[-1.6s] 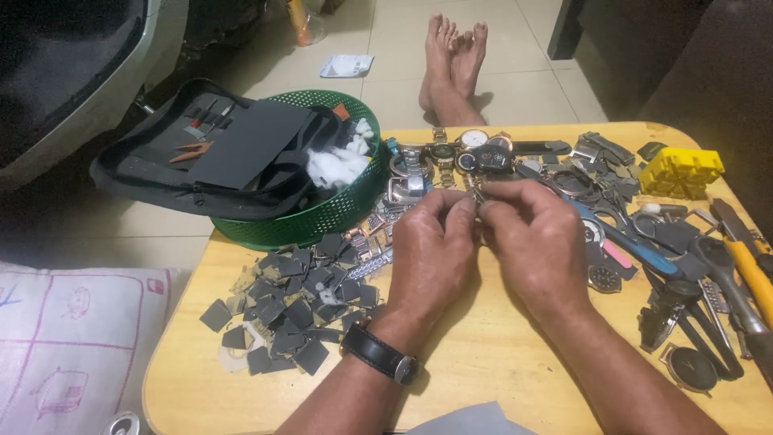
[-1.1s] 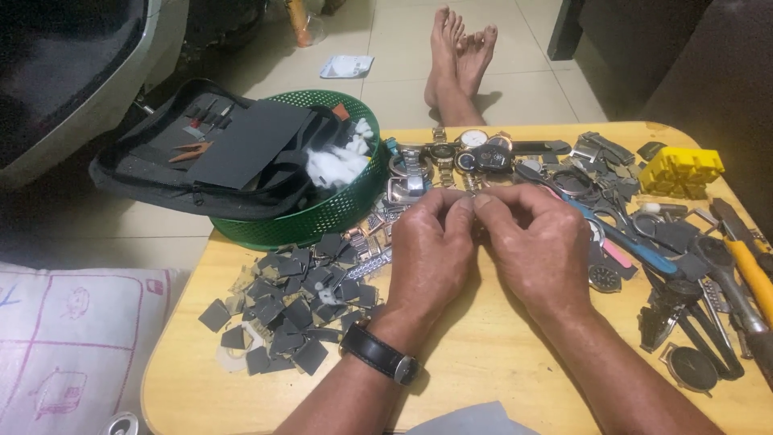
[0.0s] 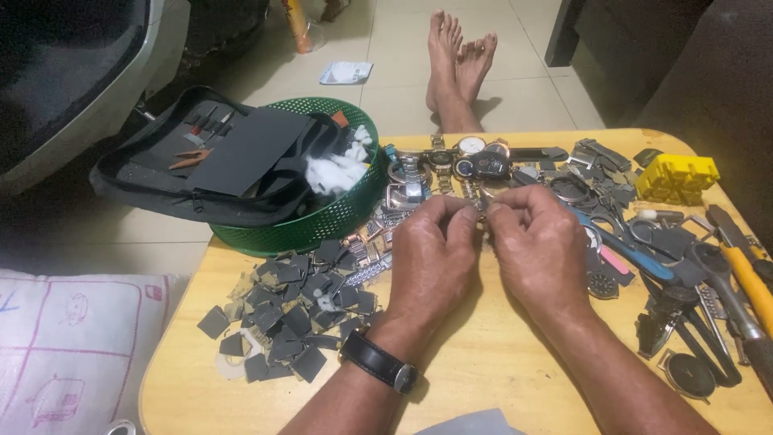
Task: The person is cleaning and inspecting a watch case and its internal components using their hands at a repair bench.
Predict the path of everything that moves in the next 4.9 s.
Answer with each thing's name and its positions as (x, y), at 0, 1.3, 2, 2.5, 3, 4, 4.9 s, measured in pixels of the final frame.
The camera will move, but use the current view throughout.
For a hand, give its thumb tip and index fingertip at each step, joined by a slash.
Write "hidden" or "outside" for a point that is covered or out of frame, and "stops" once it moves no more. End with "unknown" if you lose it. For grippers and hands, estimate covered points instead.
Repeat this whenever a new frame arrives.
small dark sandpaper piece: hidden (482, 213) (480, 206) (476, 211) (482, 204) (478, 193) (481, 195)
left hand: (463, 217)/(483, 214) (463, 213)/(479, 210) (458, 206)/(469, 201) (458, 211)/(474, 206) (459, 214)/(482, 212) (453, 203)/(463, 195) (451, 208)/(462, 204)
right hand: (500, 214)/(495, 206) (492, 207)/(491, 199) (467, 218)/(482, 198) (484, 205)/(482, 196) (492, 201)/(489, 188) (491, 189)/(483, 207) (486, 196)/(491, 193)

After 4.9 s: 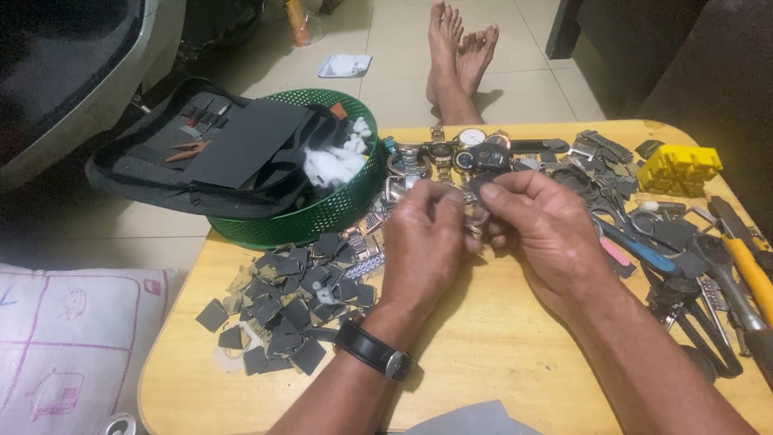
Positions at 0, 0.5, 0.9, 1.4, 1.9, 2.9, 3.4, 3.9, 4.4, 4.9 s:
round metal watch case: (475, 214) (468, 211) (480, 201) (478, 212) (472, 211) (469, 213) (464, 202) (468, 211) (476, 211) (478, 210)
small dark sandpaper piece: (481, 186) (475, 203) (493, 183) (486, 195) (478, 199) (475, 198) (476, 201) (479, 200) (488, 194) (491, 186)
left hand: (450, 200)/(462, 195) (443, 193)/(447, 189) (457, 196)/(461, 182) (453, 202)/(466, 186) (448, 199)/(461, 186) (444, 195)/(446, 175) (443, 197)/(450, 174) (443, 200)/(456, 189) (448, 202)/(458, 187) (454, 203)/(463, 192)
right hand: (486, 188)/(491, 185) (485, 203)/(490, 200) (499, 184)/(498, 179) (490, 190)/(487, 187) (487, 193)/(485, 186) (482, 200)/(480, 194) (482, 199)/(482, 198) (485, 198)/(491, 193) (492, 195)/(494, 193) (489, 189)/(497, 187)

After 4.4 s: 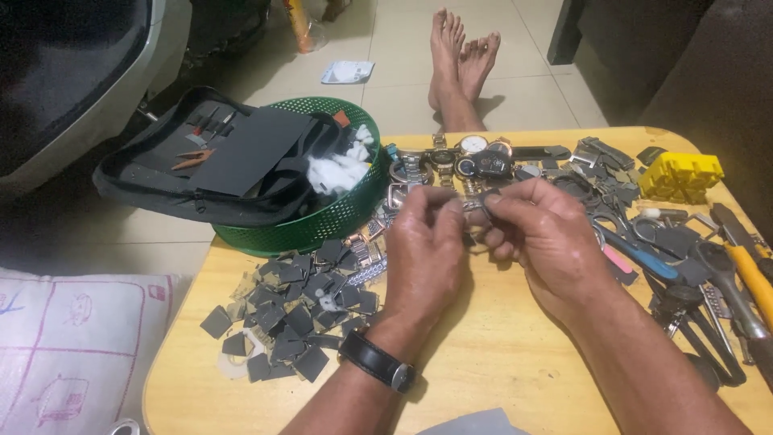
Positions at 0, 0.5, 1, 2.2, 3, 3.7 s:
left hand: (448, 208)/(458, 193) (454, 208)/(463, 197) (446, 207)/(458, 202) (439, 205)/(451, 203) (435, 211)/(437, 200) (417, 235)/(405, 230)

